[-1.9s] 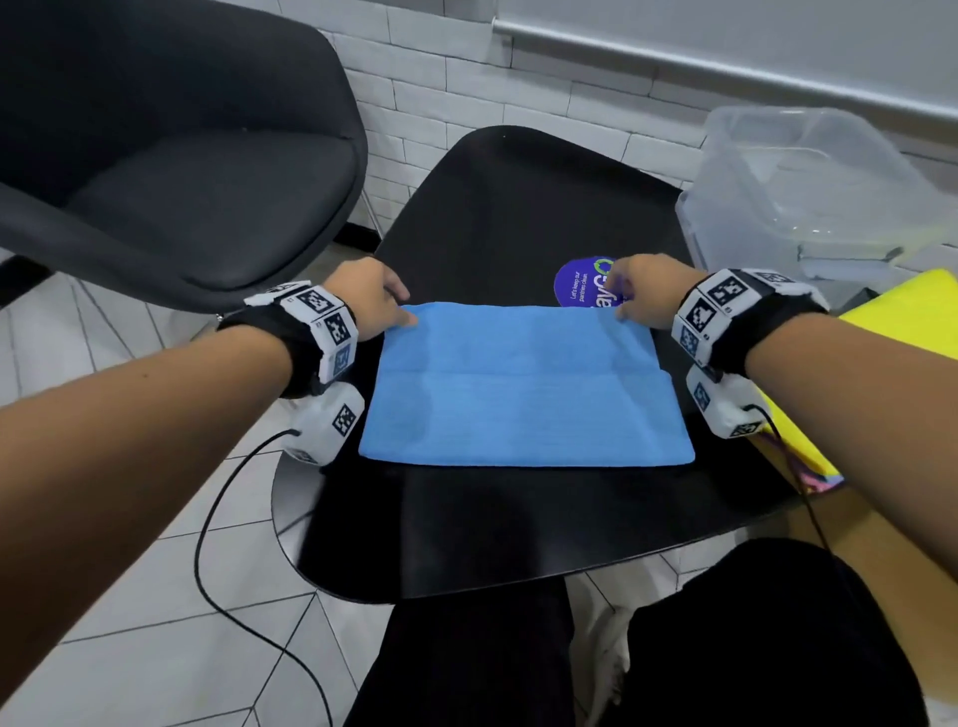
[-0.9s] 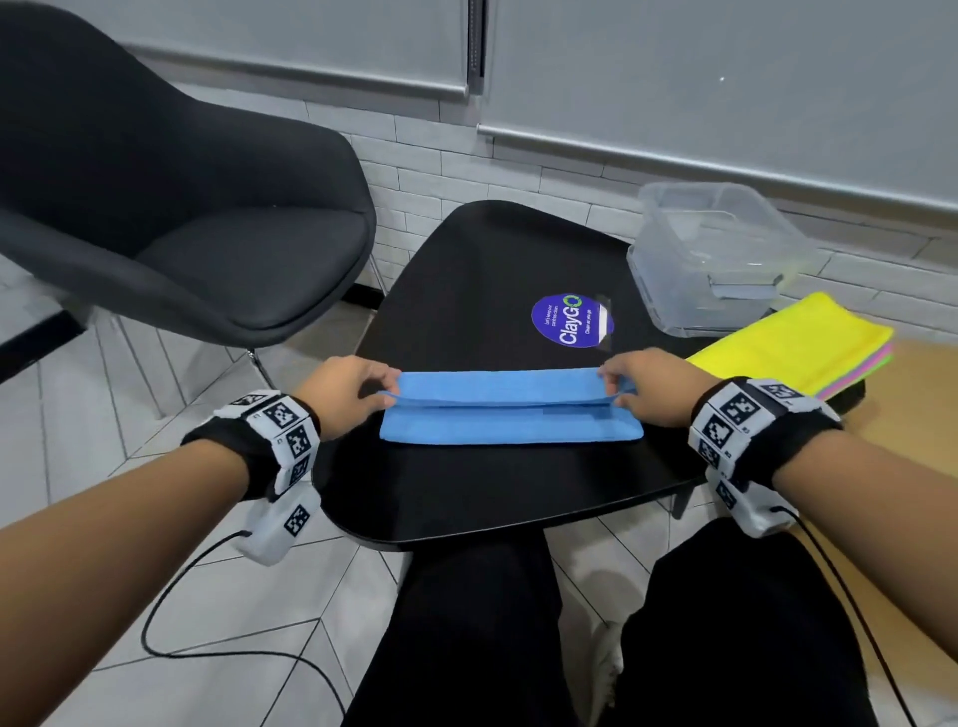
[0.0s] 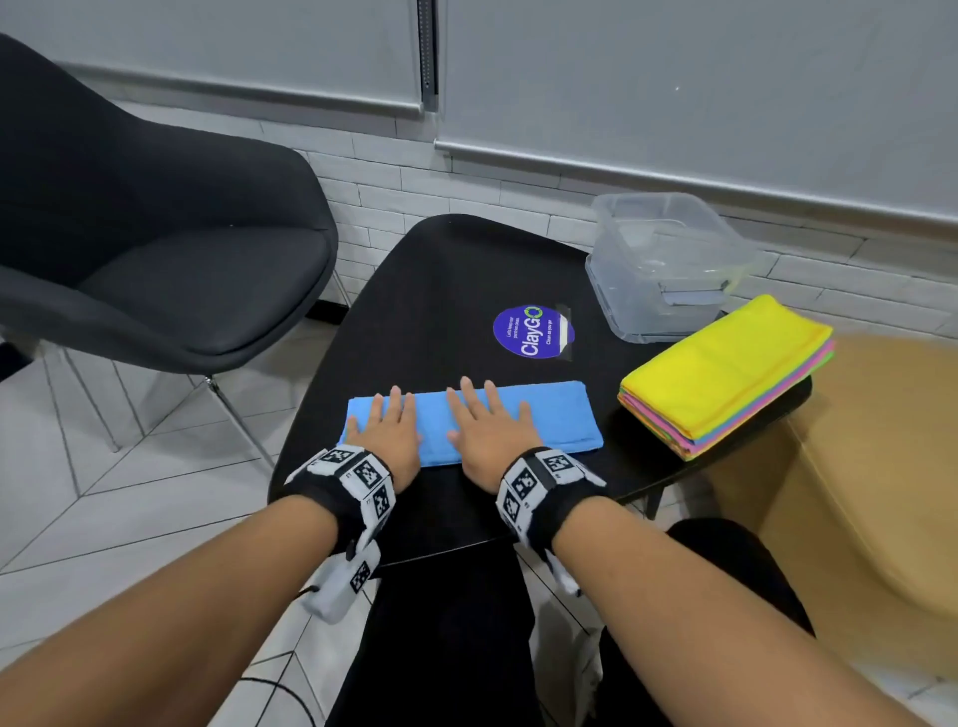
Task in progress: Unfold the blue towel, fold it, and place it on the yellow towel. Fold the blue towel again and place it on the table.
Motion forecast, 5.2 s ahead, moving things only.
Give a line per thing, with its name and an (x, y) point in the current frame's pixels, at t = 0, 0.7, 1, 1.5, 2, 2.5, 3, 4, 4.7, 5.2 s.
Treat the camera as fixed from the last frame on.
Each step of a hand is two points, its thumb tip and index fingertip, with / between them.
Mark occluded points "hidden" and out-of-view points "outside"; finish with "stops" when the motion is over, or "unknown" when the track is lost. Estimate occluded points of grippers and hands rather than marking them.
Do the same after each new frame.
blue towel: (476, 421) (466, 425) (468, 428) (560, 370) (759, 338) (735, 361) (729, 366) (719, 365) (566, 352) (506, 347)
yellow towel: (728, 364) (728, 364) (728, 364) (728, 364) (728, 364) (728, 364) (728, 364) (710, 338) (458, 322) (486, 376)
stack of multicolored towels: (733, 412) (733, 412) (733, 412) (733, 412) (733, 412) (733, 412) (733, 412) (794, 378) (580, 396) (516, 408)
left hand: (412, 433)/(405, 395) (361, 401)/(368, 371) (366, 424)/(361, 412) (448, 357)/(440, 319) (683, 365)/(682, 350) (679, 381)/(678, 364) (745, 409)/(711, 355) (715, 426)/(721, 356) (479, 374)/(533, 334) (448, 346)/(433, 304)
right hand: (456, 433)/(452, 392) (559, 412)/(554, 375) (560, 414)/(566, 400) (660, 319)/(671, 286) (836, 272)/(840, 246) (785, 316)/(788, 298) (742, 323)/(748, 300) (750, 324)/(773, 317) (629, 368)/(671, 382) (568, 325)/(607, 328)

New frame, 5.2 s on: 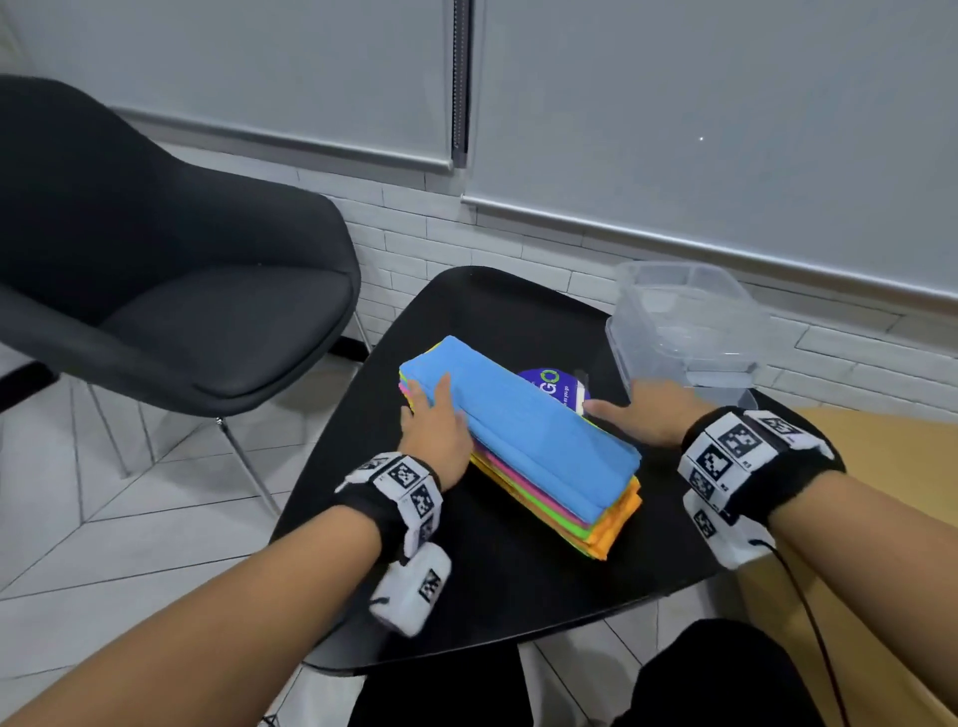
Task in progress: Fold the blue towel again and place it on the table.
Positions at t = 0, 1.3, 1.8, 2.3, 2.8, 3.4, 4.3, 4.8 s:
blue towel: (518, 424) (371, 418) (385, 407) (385, 407) (385, 407) (385, 407) (373, 417) (380, 410)
yellow towel: (494, 462) (417, 399) (400, 415) stops
stack of multicolored towels: (524, 492) (362, 534) (358, 527) stops
clear plastic container with lid: (686, 333) (686, 333) (684, 339) (678, 339) (707, 378) (766, 423) stops
left hand: (457, 417)/(446, 371) (345, 433)/(347, 391) (590, 363)/(572, 316) (642, 425)/(631, 381) (674, 474)/(666, 425) (693, 490)/(690, 421) (327, 461)/(323, 444) (356, 467)/(342, 421)
right hand: (584, 405)/(624, 407) (377, 465)/(392, 440) (690, 305)/(706, 280) (756, 332)/(768, 309) (820, 384)/(810, 343) (858, 392)/(887, 341) (400, 475)/(417, 458) (419, 458)/(427, 428)

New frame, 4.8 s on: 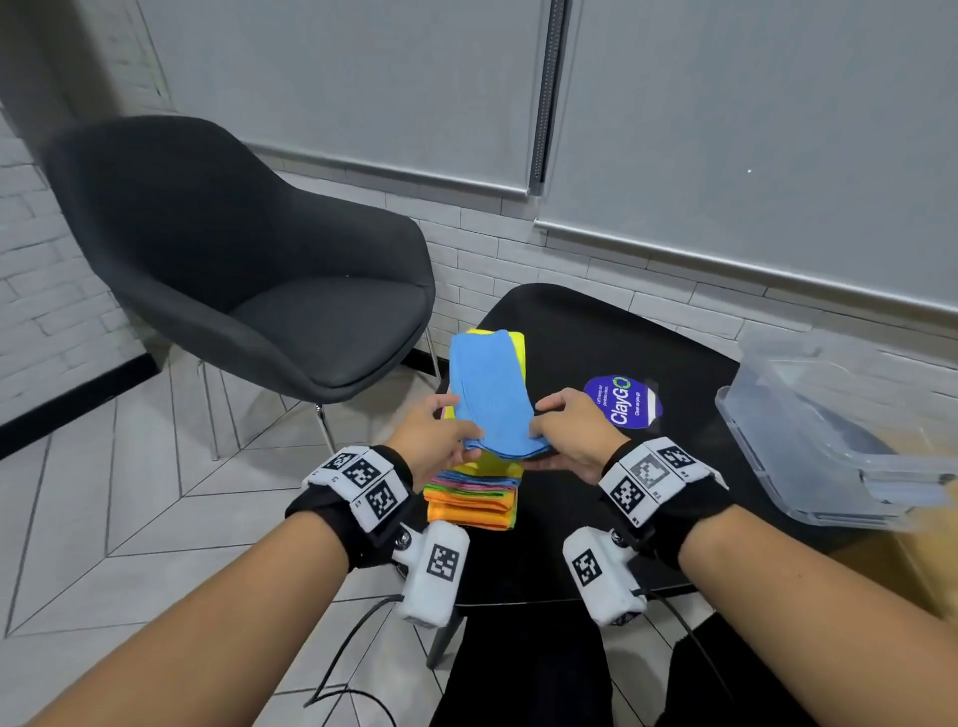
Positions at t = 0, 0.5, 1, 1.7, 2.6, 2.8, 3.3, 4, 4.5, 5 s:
blue towel: (493, 394) (636, 480) (648, 492) (628, 493) (618, 493) (600, 492) (598, 490) (614, 495) (641, 498) (668, 498)
left hand: (481, 436)/(462, 400) (584, 463)/(586, 437) (608, 513)/(612, 483) (589, 507)/(592, 477) (681, 549)/(612, 459) (680, 546)/(612, 459) (670, 552)/(612, 458) (588, 491)/(544, 441) (602, 494)/(569, 477) (640, 484)/(634, 434)
right hand: (529, 434)/(535, 410) (738, 486)/(712, 460) (740, 488)/(729, 441) (733, 494)/(743, 484) (699, 479)/(707, 469) (662, 499)/(660, 452) (651, 489)/(644, 486) (662, 499)/(662, 460) (654, 515)/(643, 471) (690, 495)/(691, 447)

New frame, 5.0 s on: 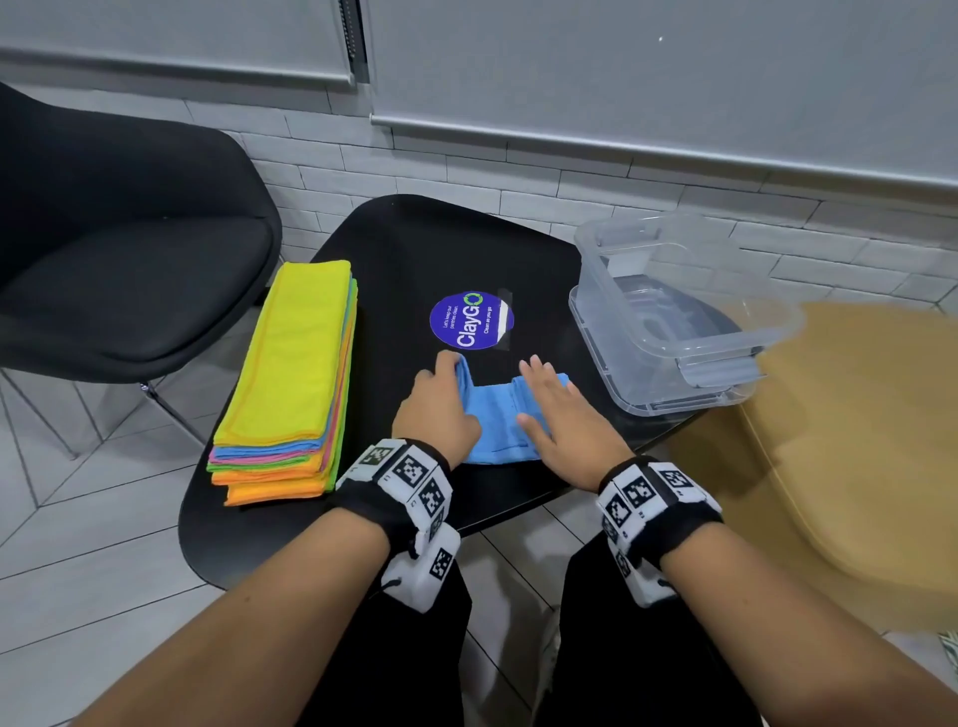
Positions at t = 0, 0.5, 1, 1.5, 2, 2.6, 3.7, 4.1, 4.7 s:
blue towel: (504, 420) (523, 418) (514, 439) (511, 445) (513, 424) (519, 405) (514, 404) (506, 404) (508, 351)
left hand: (467, 413)/(457, 360) (513, 412)/(515, 395) (507, 485)/(519, 462) (455, 500)/(498, 436) (475, 476)/(499, 431) (486, 385)/(474, 400) (491, 401)/(479, 385) (488, 401)/(474, 391) (459, 405)/(440, 368)
right hand: (520, 414)/(521, 362) (538, 431)/(537, 389) (569, 445)/(521, 390) (535, 520)/(525, 423) (538, 453)/(521, 430) (550, 398)/(567, 399) (490, 435)/(507, 384) (523, 415)/(506, 376) (527, 378)/(510, 339)

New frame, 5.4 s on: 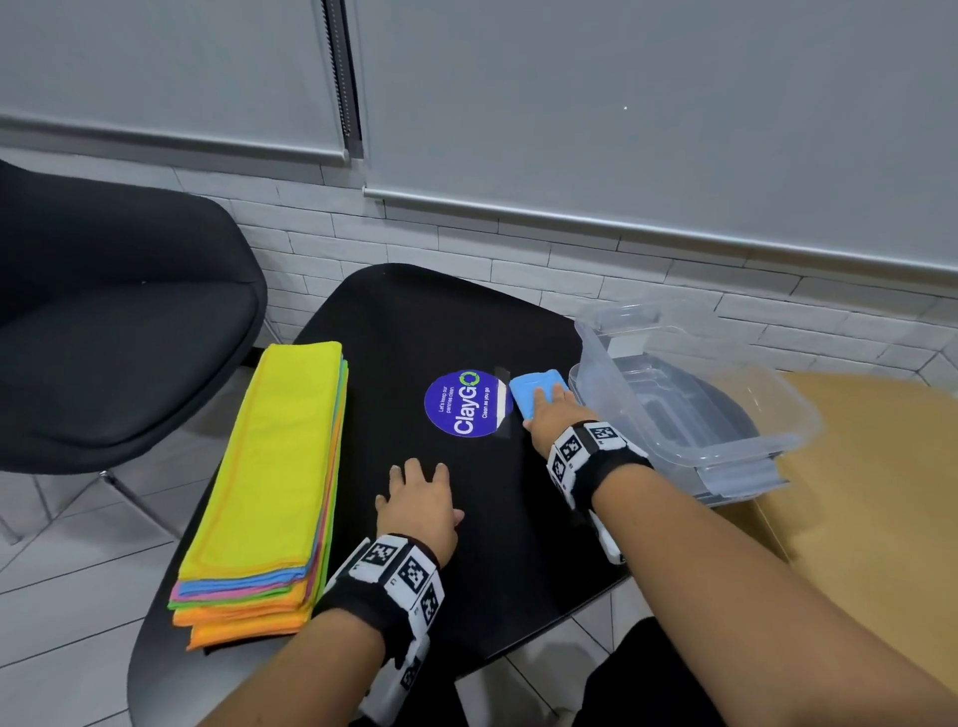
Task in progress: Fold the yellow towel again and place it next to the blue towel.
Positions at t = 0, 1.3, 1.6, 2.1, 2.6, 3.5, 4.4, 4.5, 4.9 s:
yellow towel: (269, 457) (265, 457) (265, 457) (346, 484) (512, 546) (510, 542) (467, 548) (468, 546) (459, 547)
left hand: (456, 508)/(438, 459) (200, 557)/(199, 531) (182, 542)/(201, 526) (338, 582)/(351, 549) (437, 564)/(455, 526) (551, 645)/(480, 509) (546, 654)/(475, 508) (546, 647)/(471, 508) (473, 593)/(403, 500)
right hand: (531, 421)/(542, 388) (281, 541)/(310, 507) (281, 540)/(314, 500) (461, 505)/(442, 485) (594, 543)/(603, 489) (631, 520)/(618, 487) (520, 523)/(501, 498) (529, 517)/(508, 485) (487, 571)/(492, 497)

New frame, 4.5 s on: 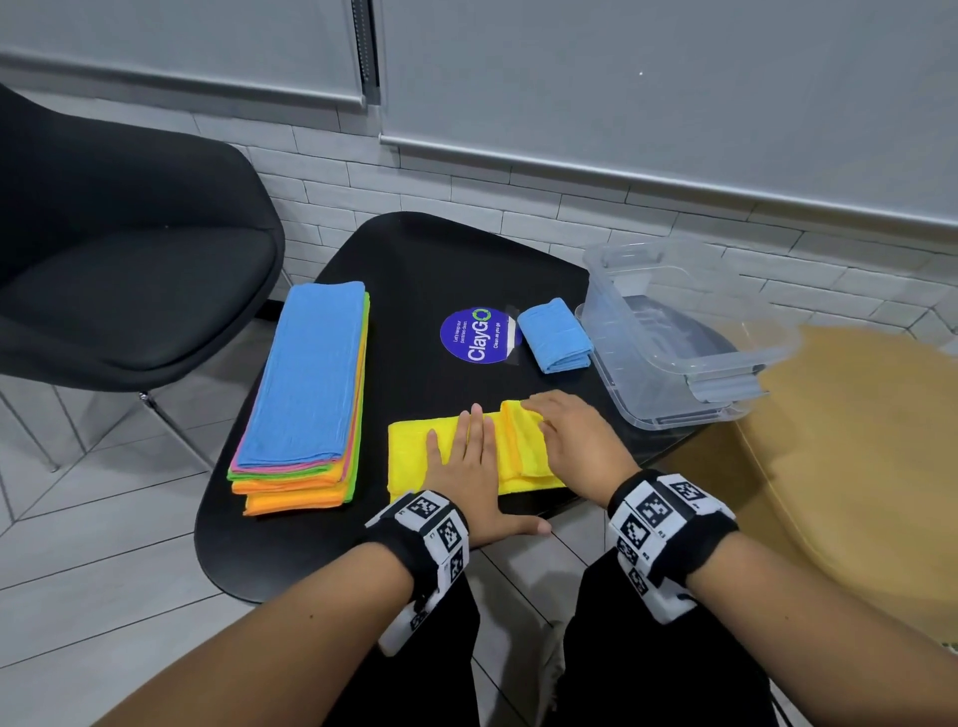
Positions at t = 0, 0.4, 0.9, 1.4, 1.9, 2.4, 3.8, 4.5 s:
yellow towel: (482, 450) (474, 450) (479, 455) (496, 453) (522, 450) (526, 446) (517, 446) (507, 436)
left hand: (550, 525)/(485, 417) (487, 482)/(425, 409) (443, 452)/(412, 449) (461, 427)/(434, 390) (505, 427)/(503, 393) (512, 485)/(513, 450) (496, 452)/(487, 461) (480, 423)/(459, 431)
right hand: (538, 421)/(519, 396) (500, 458)/(504, 409) (508, 460)/(509, 409) (503, 470)/(513, 405) (513, 508)/(534, 423) (530, 511)/(528, 412) (539, 432)/(548, 451) (533, 419)/(540, 394)

